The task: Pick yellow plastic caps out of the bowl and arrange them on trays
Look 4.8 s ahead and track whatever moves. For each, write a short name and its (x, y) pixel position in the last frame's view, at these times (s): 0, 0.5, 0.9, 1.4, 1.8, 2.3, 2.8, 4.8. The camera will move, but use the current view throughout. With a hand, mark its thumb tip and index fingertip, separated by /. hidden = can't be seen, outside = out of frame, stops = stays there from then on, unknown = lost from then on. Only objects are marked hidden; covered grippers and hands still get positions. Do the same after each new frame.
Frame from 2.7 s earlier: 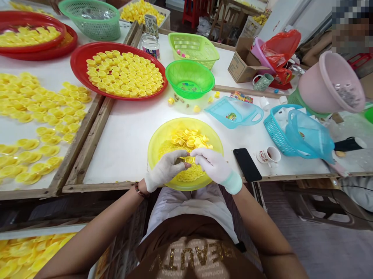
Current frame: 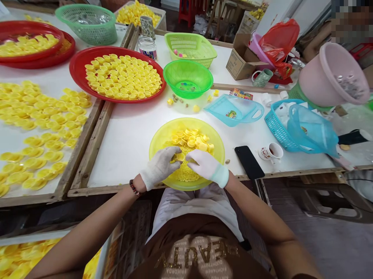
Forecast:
left hand: (180, 161)/(181, 155) (185, 163)/(185, 156) (185, 164)/(183, 158) (41, 141)/(33, 140) unknown
right hand: (189, 164)/(186, 164) (196, 159)/(190, 160) (192, 155)/(186, 153) (185, 173)/(184, 169) (185, 171)/(183, 168) (177, 178)/(181, 172) (189, 162)/(186, 161) (179, 179)/(181, 177)

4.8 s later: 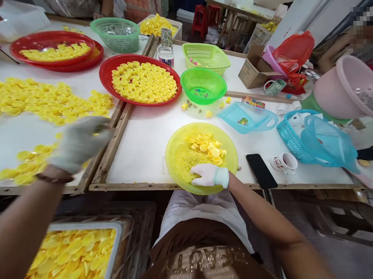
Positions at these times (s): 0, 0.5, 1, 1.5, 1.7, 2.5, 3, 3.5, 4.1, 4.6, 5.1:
yellow plastic cap: hidden hidden hidden hidden hidden hidden hidden hidden (200, 159) (183, 153) hidden
left hand: (133, 131)/(134, 127) (197, 146)/(198, 148) (197, 158)/(199, 156) (203, 164)/(201, 161) (204, 169)/(200, 164) (50, 122)/(36, 133) (85, 112)/(76, 117) (197, 146)/(194, 143) (199, 163)/(200, 156) (184, 156)/(181, 150) (65, 171)/(59, 170)
right hand: (193, 181)/(195, 180) (208, 164)/(204, 163) (212, 161)/(207, 156) (205, 164)/(203, 165) (203, 165)/(202, 165) (191, 181)/(196, 184) (193, 176)/(192, 179) (197, 171)/(195, 171) (213, 158)/(209, 160) (192, 180)/(198, 175) (194, 181)/(199, 184)

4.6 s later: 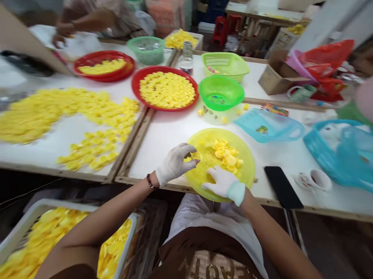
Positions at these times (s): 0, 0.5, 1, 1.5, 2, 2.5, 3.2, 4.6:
yellow plastic cap: hidden hidden hidden hidden (210, 163) (215, 163) (171, 145) hidden
left hand: (196, 159)/(194, 154) (98, 163)/(94, 162) (127, 154)/(125, 151) (218, 151)/(218, 153) (210, 166)/(210, 163) (214, 167)/(214, 159) (172, 150)/(173, 140) (91, 161)/(83, 155)
right hand: (203, 184)/(210, 180) (205, 185)/(210, 189) (208, 180)/(206, 180) (220, 176)/(216, 174) (216, 165)/(213, 164) (227, 168)/(222, 166) (216, 180)/(213, 180) (196, 172)/(191, 163)

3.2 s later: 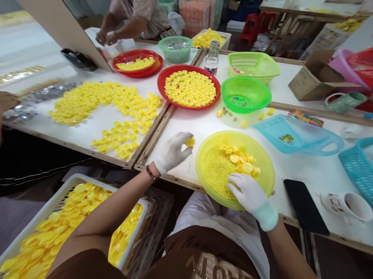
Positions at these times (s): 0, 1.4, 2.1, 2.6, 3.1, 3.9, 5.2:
bunch of yellow plastic caps: (110, 139) (102, 141) (98, 136) (96, 133) (97, 131) (77, 120) (78, 122)
left hand: (190, 147)/(192, 137) (119, 146)/(113, 140) (119, 137)/(119, 128) (119, 135)/(120, 127) (119, 136)/(119, 127) (100, 119)/(94, 113) (108, 121)/(107, 123)
right hand: (230, 184)/(226, 183) (211, 172)/(207, 162) (166, 130)/(173, 123) (166, 129)/(172, 121) stops

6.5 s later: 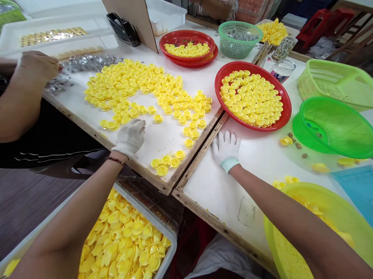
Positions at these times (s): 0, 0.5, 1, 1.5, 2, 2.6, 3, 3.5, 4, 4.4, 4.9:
yellow plastic cap: (146, 134) (131, 133) stops
yellow plastic cap: (158, 119) (158, 119) (162, 119) (147, 121) (139, 122) stops
yellow plastic cap: (180, 155) (180, 155) (180, 155) (180, 155) (180, 155) (180, 152) (172, 130) stops
left hand: (144, 128)/(146, 125) (155, 130)/(159, 129) (161, 122)/(163, 117) (148, 123)/(148, 118) (156, 127)/(160, 125) (177, 148)/(176, 151) (168, 127)/(166, 130) (162, 143)/(166, 141) (170, 150)/(167, 147) (167, 149)/(169, 150) (169, 124)/(170, 123)

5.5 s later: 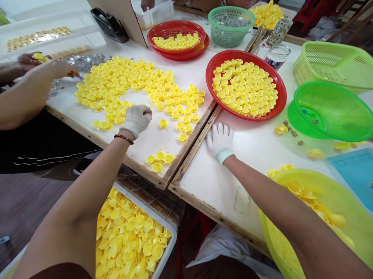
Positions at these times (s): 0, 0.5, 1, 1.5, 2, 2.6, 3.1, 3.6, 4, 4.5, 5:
left hand: (150, 116)/(154, 116) (157, 120)/(159, 121) (164, 130)/(164, 132) (168, 125)/(168, 126) (173, 140)/(173, 142) (159, 146)/(156, 149) (165, 142)/(167, 143) (159, 119)/(159, 122) (171, 150)/(163, 148) (163, 144)/(164, 145) (154, 126)/(153, 127)

